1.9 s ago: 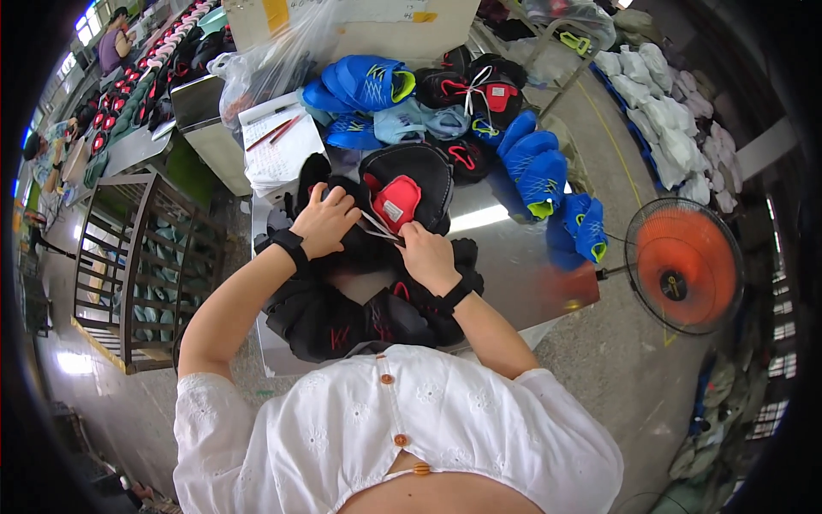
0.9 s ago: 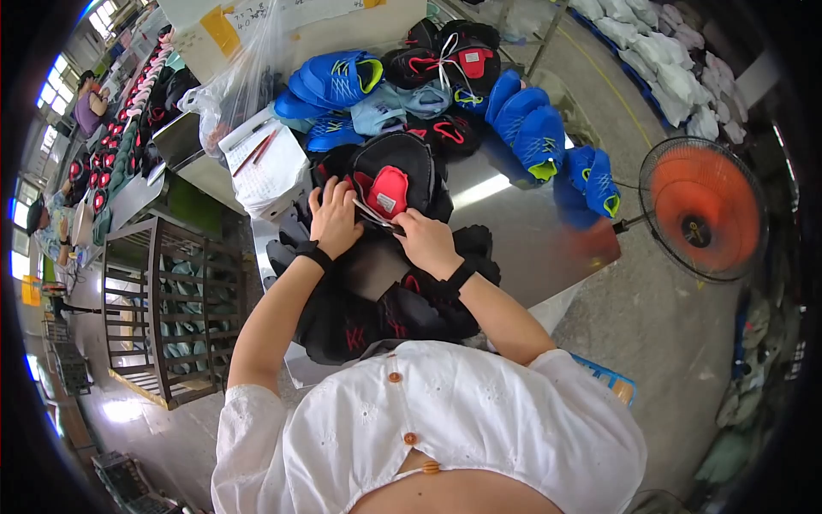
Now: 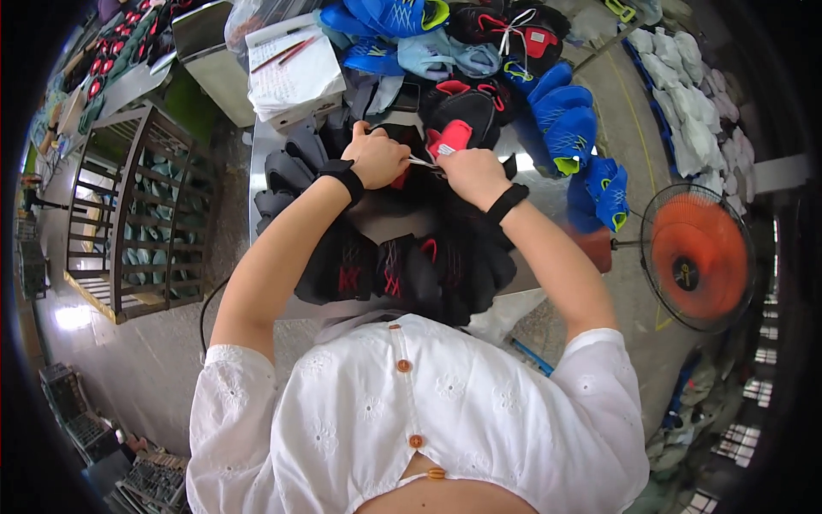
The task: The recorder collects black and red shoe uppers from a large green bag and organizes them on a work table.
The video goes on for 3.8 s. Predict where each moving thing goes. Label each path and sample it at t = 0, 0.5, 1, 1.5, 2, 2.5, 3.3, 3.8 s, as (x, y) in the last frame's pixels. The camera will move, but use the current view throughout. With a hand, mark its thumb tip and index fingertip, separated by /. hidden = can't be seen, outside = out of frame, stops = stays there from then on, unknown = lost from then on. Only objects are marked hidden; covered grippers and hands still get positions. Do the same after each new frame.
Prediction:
stack of black and red shoe uppers: (293, 193) (294, 186) (299, 167) (297, 174) (302, 190) stops
stack of black and red shoe uppers: (478, 238) (475, 238) (484, 209) (484, 203) (480, 197) (483, 195) (478, 218) (499, 215)
white tying string: (421, 162) (425, 166) (413, 156) (416, 151) (402, 148) (410, 152) (494, 179) (519, 202)
small black thread snips: hidden hidden (433, 200) (412, 170) (400, 158) (402, 166) (489, 191) (563, 219)
left hand: (404, 164)/(397, 161) (408, 169)/(403, 166) (392, 143)/(384, 144) (411, 145)/(406, 141) (411, 143)/(409, 142) (416, 139)/(412, 143) (483, 199)/(494, 174) (496, 189)/(492, 174)
right hand: (450, 167)/(450, 166) (449, 177)/(443, 166) (429, 208)/(431, 191) (412, 177)/(412, 173) (403, 163)/(399, 160) (406, 173)/(404, 169) (497, 185)/(489, 207) (554, 205)/(541, 224)

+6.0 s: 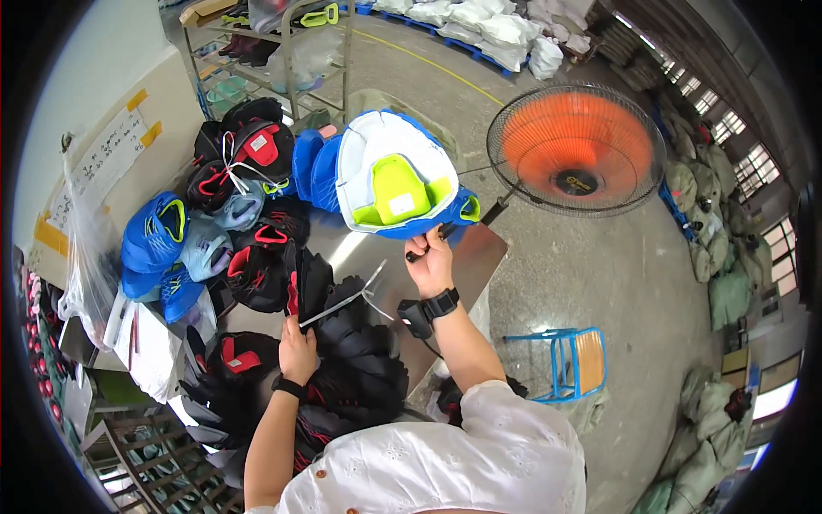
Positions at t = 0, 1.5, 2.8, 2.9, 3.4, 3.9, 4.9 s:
stack of black and red shoe uppers: (229, 411) (238, 423) (247, 377) (249, 369) (238, 372) (242, 395) (187, 477)
white tying string: (360, 294) (318, 318) (318, 318) (318, 318) hidden hidden hidden
small black thread snips: (426, 244) (308, 442) hidden hidden hidden hidden hidden
blue shoe upper with lime lining: (398, 177) (373, 174) stops
left hand: (309, 333)/(296, 319) (317, 476)/(287, 459) (268, 476)/(221, 457) (268, 479)/(224, 458) (261, 474)/(215, 450) (270, 487)/(230, 462) outside
right hand: (436, 222)/(433, 223) (306, 450)/(284, 438) (242, 318)/(248, 311) (247, 325)/(243, 320) (220, 355)/(214, 341) (222, 393)/(215, 371) (166, 502)/(157, 486)

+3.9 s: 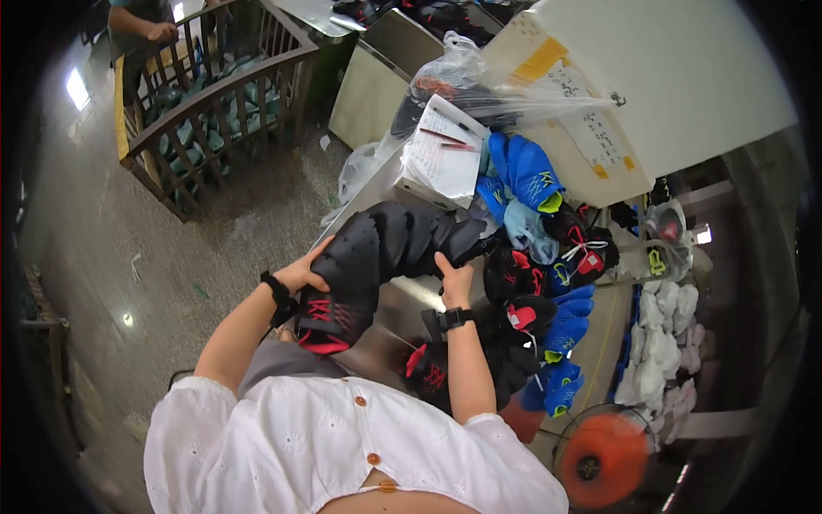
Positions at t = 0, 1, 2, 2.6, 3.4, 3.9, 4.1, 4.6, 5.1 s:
stack of black and red shoe uppers: (379, 244) (222, 110) outside outside (471, 25) (481, 23) (478, 16) outside (475, 15)
left hand: (326, 292)/(337, 239) (169, 203)/(192, 161) (315, 28)/(340, 25) outside (459, 31)/(461, 10) (468, 50)/(476, 37) (475, 60)/(480, 48) (469, 50)/(477, 39) (431, 62)/(447, 44)
right hand: (440, 254)/(451, 245) (285, 132)/(301, 123) outside/(455, 2) outside (494, 30)/(507, 36) (509, 34)/(509, 34) (500, 2)/(499, 3) outside (432, 34)/(430, 31)

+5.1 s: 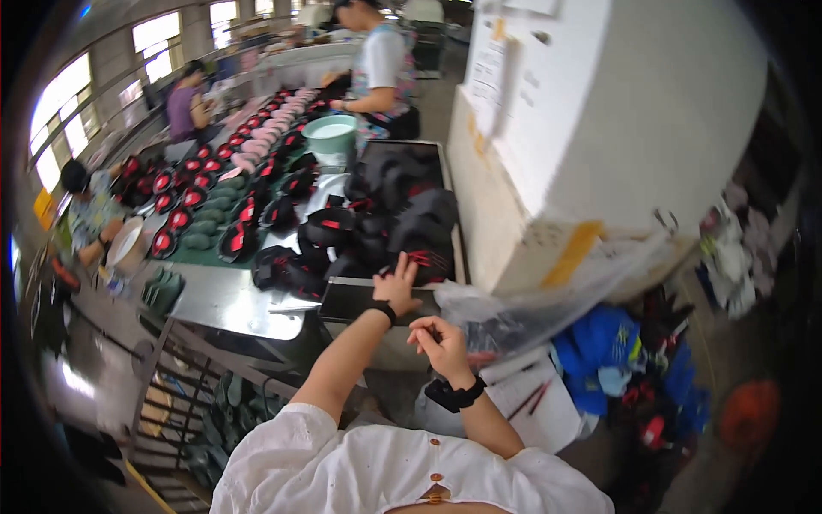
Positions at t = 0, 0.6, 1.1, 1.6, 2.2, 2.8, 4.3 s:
stack of black and red shoe uppers: (655, 443) (655, 443) (655, 443) (648, 472) (640, 470) (625, 513) outside
white tying string: hidden hidden (671, 444) (677, 449) (644, 473) outside hidden
small black thread snips: (430, 334) (468, 494) hidden hidden outside hidden hidden
left hand: (416, 302)/(412, 263) (405, 297)/(412, 257) (431, 377)/(437, 371) (627, 464)/(647, 446) (596, 480)/(596, 476) outside outside
right hand: (421, 330)/(414, 327) (463, 494)/(462, 488) outside outside/(571, 511) outside outside outside

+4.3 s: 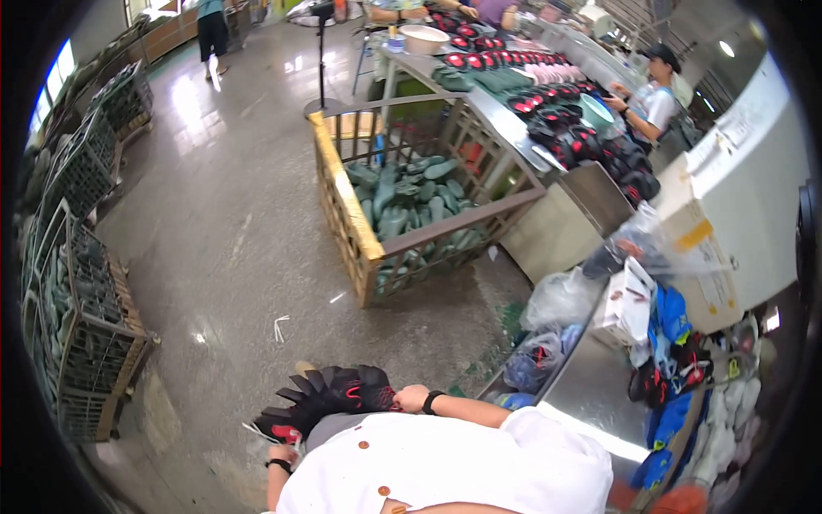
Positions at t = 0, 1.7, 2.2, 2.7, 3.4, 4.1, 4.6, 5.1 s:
stack of black and red shoe uppers: (321, 392) (194, 154) (205, 110) (220, 67) outside outside outside outside
white tying string: (257, 430) (161, 141) (179, 97) (199, 55) outside outside outside outside
left hand: (298, 436)/(294, 439) (183, 188)/(184, 194) (194, 139)/(194, 143) (203, 92)/(203, 92) (267, 4)/(265, 7) outside outside outside
right hand: (401, 405)/(402, 404) (217, 127)/(218, 130) (237, 96)/(236, 96) (244, 61)/(244, 63) outside/(302, 0) outside outside outside

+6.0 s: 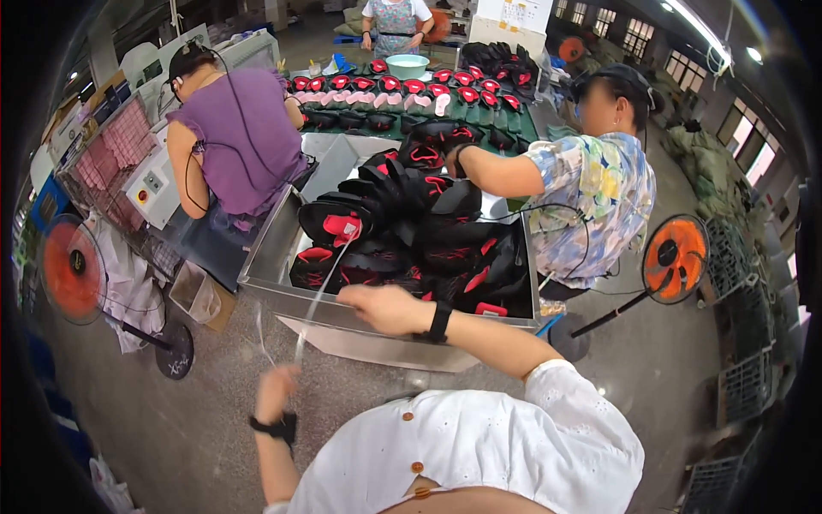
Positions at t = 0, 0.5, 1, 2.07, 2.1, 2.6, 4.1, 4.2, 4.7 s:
white tying string: (308, 321) (386, 369) (523, 434) (665, 398) (667, 396) (704, 357) (698, 233) (696, 225) (681, 191)
small black thread snips: (467, 349) (428, 389) (576, 453) (656, 422) (661, 419) (713, 370) (700, 233) (698, 225) (682, 189)
left hand: (289, 369)/(301, 373) (340, 342)/(353, 350) (487, 408)/(473, 418) (674, 379)/(672, 388) (674, 377)/(673, 385) (699, 359)/(695, 366) (700, 232)/(696, 237) (697, 225)/(694, 229) (681, 190)/(681, 193)
right hand: (362, 315)/(343, 300) (420, 391)/(423, 401) (565, 449)/(562, 453) (657, 422)/(652, 423) (661, 419)/(656, 420) (712, 365)/(711, 363) (699, 234)/(699, 235) (697, 224)/(697, 227) (681, 190)/(681, 191)

